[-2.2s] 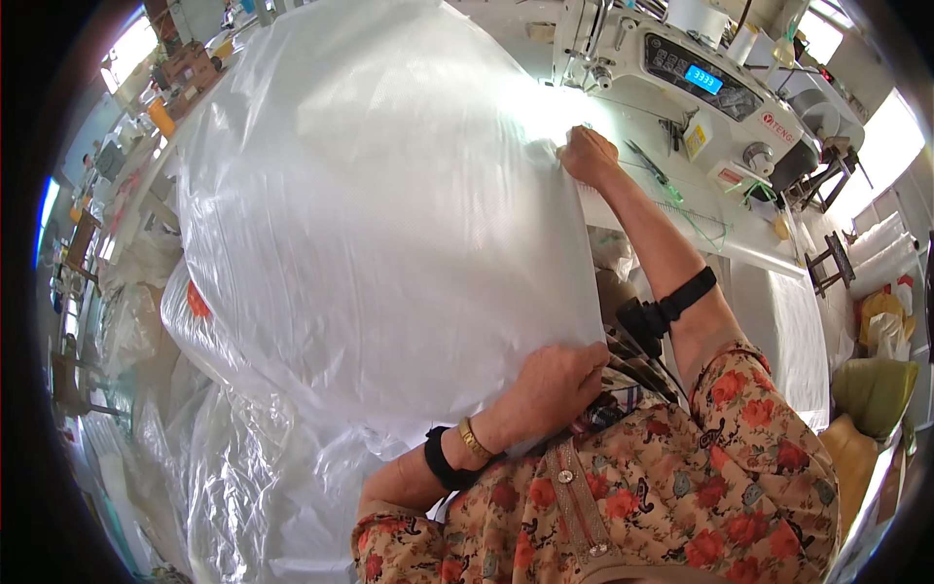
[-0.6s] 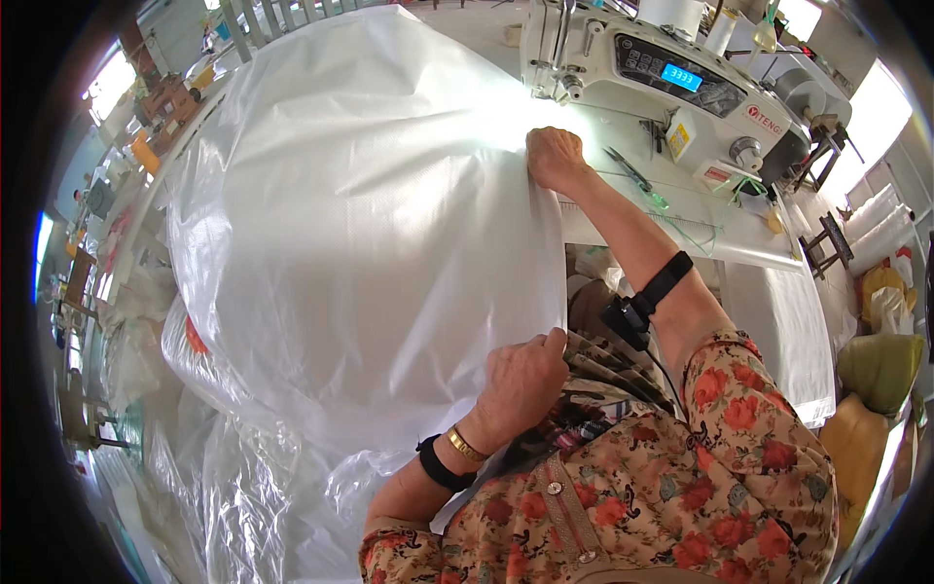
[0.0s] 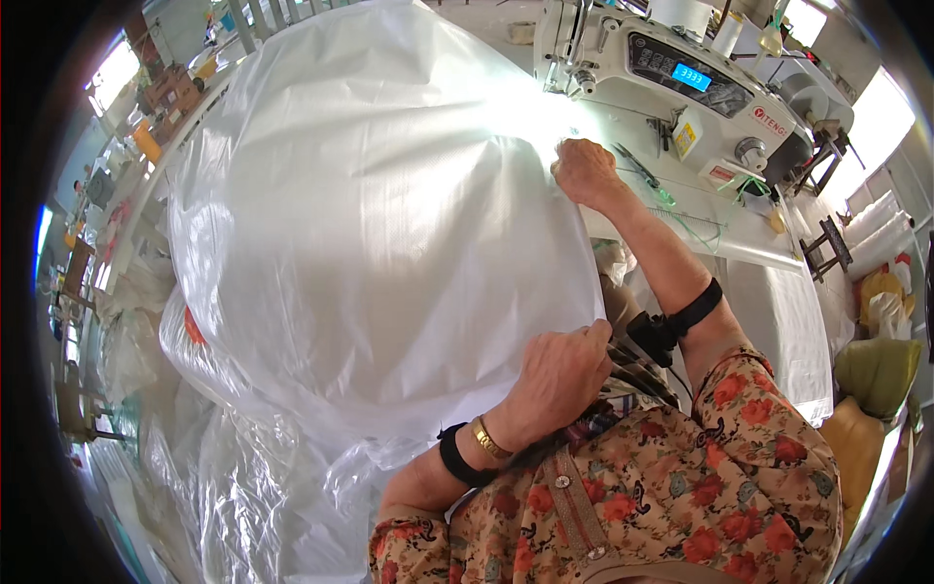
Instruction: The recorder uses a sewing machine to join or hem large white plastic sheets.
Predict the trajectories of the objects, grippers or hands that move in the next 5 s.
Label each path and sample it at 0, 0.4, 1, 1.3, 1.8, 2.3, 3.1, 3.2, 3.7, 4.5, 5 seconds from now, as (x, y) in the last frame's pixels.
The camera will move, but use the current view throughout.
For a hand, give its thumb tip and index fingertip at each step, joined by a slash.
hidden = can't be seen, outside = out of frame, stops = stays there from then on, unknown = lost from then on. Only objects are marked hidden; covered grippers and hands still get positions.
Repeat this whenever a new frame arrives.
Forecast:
large white layered plastic sheet: (387, 226) (384, 230) (376, 214) (379, 221) (393, 236) (409, 227) (398, 251) (390, 250) (386, 244) (405, 267) (425, 274)
left hand: (600, 350)/(593, 346) (596, 352)/(598, 348) (548, 320)/(558, 312) (556, 321)/(559, 317) (541, 339)/(531, 340) (533, 378)/(523, 367) (506, 371)/(499, 370) (491, 370)/(486, 366) (454, 351)/(449, 351) (370, 278)/(380, 273) (405, 303)/(417, 290)
right hand: (558, 164)/(563, 166) (560, 176)/(564, 179) (542, 162)/(540, 162) (551, 170)/(551, 165) (555, 319)/(550, 312) (486, 391)/(464, 375) (539, 392)/(529, 380) (534, 394)/(521, 382) (522, 378)/(508, 373) (517, 272)/(508, 276) (509, 353)/(495, 347)

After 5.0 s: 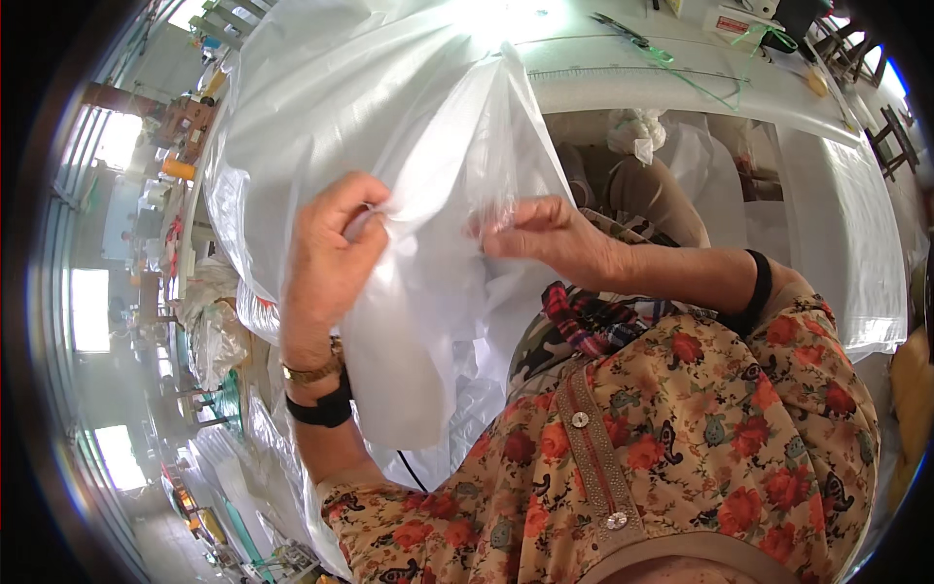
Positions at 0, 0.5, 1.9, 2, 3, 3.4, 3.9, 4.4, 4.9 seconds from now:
large white layered plastic sheet: (382, 187) (400, 189) (393, 199) (391, 201) (387, 175) (381, 133) (374, 144) (386, 149) (380, 139)
left hand: (371, 219)/(379, 203) (497, 280)/(486, 287) (485, 266)/(474, 269) (523, 272)/(507, 277) (535, 273)/(527, 284) (527, 249)/(517, 257) (570, 268)/(559, 278) (595, 260)/(586, 267) (600, 257)/(590, 260)
right hand: (489, 247)/(477, 244) (526, 350)/(514, 338) (590, 274)/(589, 266) (588, 279)/(586, 269) (569, 288)/(566, 272) (481, 218)/(469, 201) (519, 45)/(526, 43) (532, 45)/(531, 48) (547, 100)/(535, 72)

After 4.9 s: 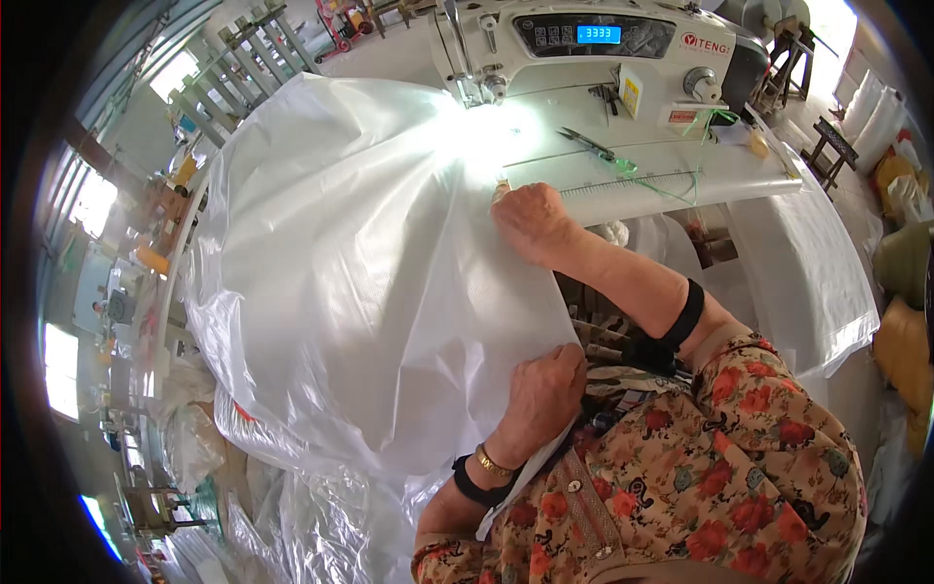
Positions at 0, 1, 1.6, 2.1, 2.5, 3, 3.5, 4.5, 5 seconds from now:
large white layered plastic sheet: (372, 270) (355, 283) (367, 301) (386, 304) (375, 302) (386, 309) (377, 323) (390, 331) (390, 334)
left hand: (582, 362)/(574, 367) (551, 324)/(531, 330) (453, 327)/(448, 320) (344, 287)/(336, 292) (351, 286)/(342, 292) (409, 345)/(391, 345) (474, 421)/(447, 417) (415, 499)/(417, 489) (490, 419)/(486, 409)
right hand: (517, 223)/(505, 196) (537, 198)/(540, 190) (527, 390)/(512, 369) (585, 371)/(576, 362) (480, 323)/(475, 316) (500, 459)/(493, 461) (451, 475)/(449, 475) (504, 412)/(502, 424) (509, 418)/(511, 420)

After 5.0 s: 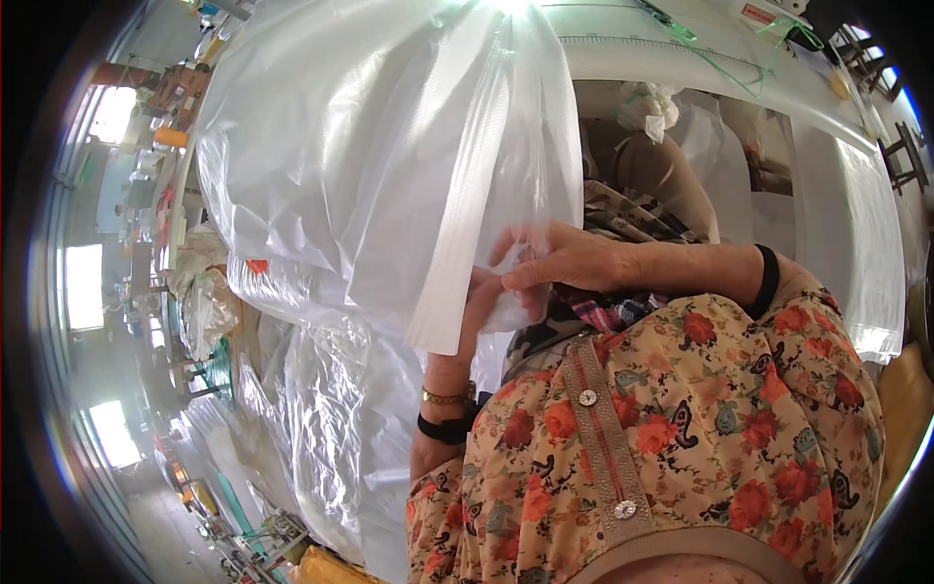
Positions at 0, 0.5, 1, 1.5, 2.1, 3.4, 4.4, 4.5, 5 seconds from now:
large white layered plastic sheet: (391, 168) (392, 174) (395, 178) (390, 183) (393, 185) (391, 176) (374, 115) (373, 112) (388, 112)
left hand: (492, 279)/(490, 267) (423, 269)/(429, 260) (459, 381)/(367, 306) (492, 302)/(491, 303) (453, 296)/(454, 302) (512, 314)/(515, 315) (441, 312)/(442, 314) (460, 330)/(463, 330) (528, 326)/(526, 326)
right hand: (508, 277)/(511, 281) (507, 278)/(515, 275) (512, 325)/(506, 327) (519, 381)/(530, 368) (551, 321)/(542, 311) (538, 368)/(530, 356) (365, 244)/(350, 236) (385, 240)/(370, 231) (493, 137)/(498, 99)

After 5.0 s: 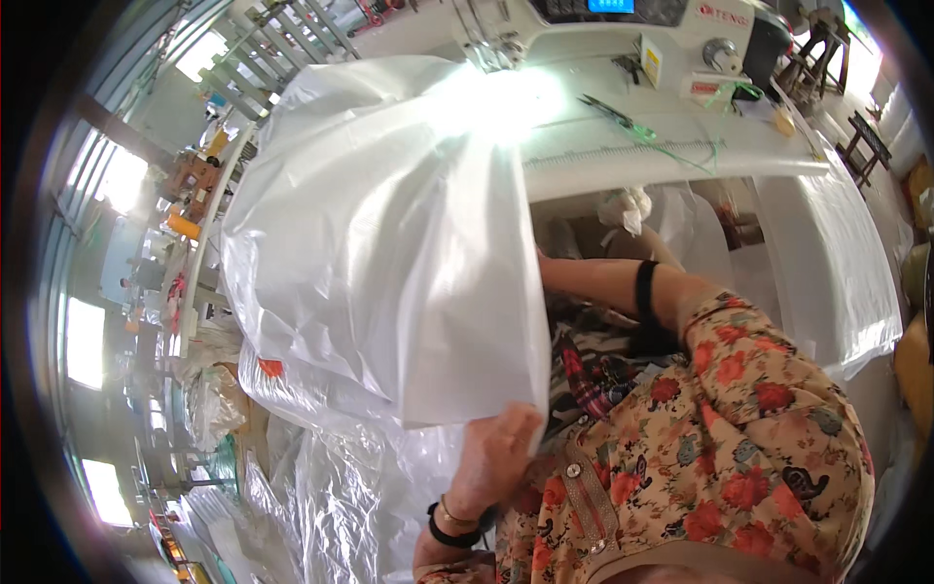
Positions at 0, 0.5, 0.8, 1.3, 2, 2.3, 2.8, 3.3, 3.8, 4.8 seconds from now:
large white layered plastic sheet: (391, 241) (282, 229) (237, 178) (323, 236) (355, 261) (369, 277) (374, 266) (371, 256) (363, 239) (354, 229)
left hand: (535, 420)/(534, 420) (478, 420)/(483, 404) (444, 414)/(449, 407) (429, 427)/(430, 421) (556, 427)/(555, 416) (589, 417)/(585, 406) (617, 399)/(612, 394) (601, 390)/(598, 387) (575, 368)/(571, 358) (552, 317)/(551, 311)
right hand: (483, 255)/(483, 219) (417, 215)/(404, 186) (420, 217)/(403, 194) (462, 309)/(436, 299) (384, 235)/(384, 220) (493, 130)/(514, 120) (509, 118)/(513, 120) (534, 160)/(533, 159) (514, 151)/(514, 152) (518, 153)/(520, 155)

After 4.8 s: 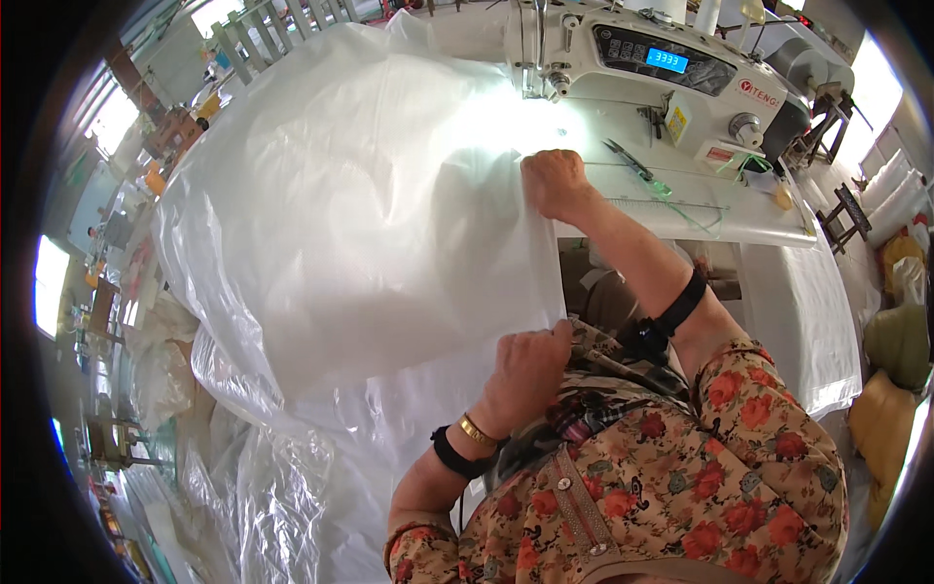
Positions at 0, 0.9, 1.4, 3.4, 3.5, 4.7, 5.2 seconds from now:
large white layered plastic sheet: (362, 226) (371, 210) (371, 207) (355, 211) (358, 210) (352, 210) (343, 202)
left hand: (553, 351)/(553, 344) (550, 292)/(543, 299) (535, 296)/(525, 311) (561, 247)/(551, 252) (557, 253)/(549, 254) (449, 189)/(457, 169) (449, 173)/(467, 152)
right hand: (539, 183)/(540, 185) (518, 288)/(514, 281) (546, 311)/(549, 306) (540, 186)/(545, 184) (540, 188)/(546, 188) (541, 188)/(541, 178) (539, 178)/(536, 181)

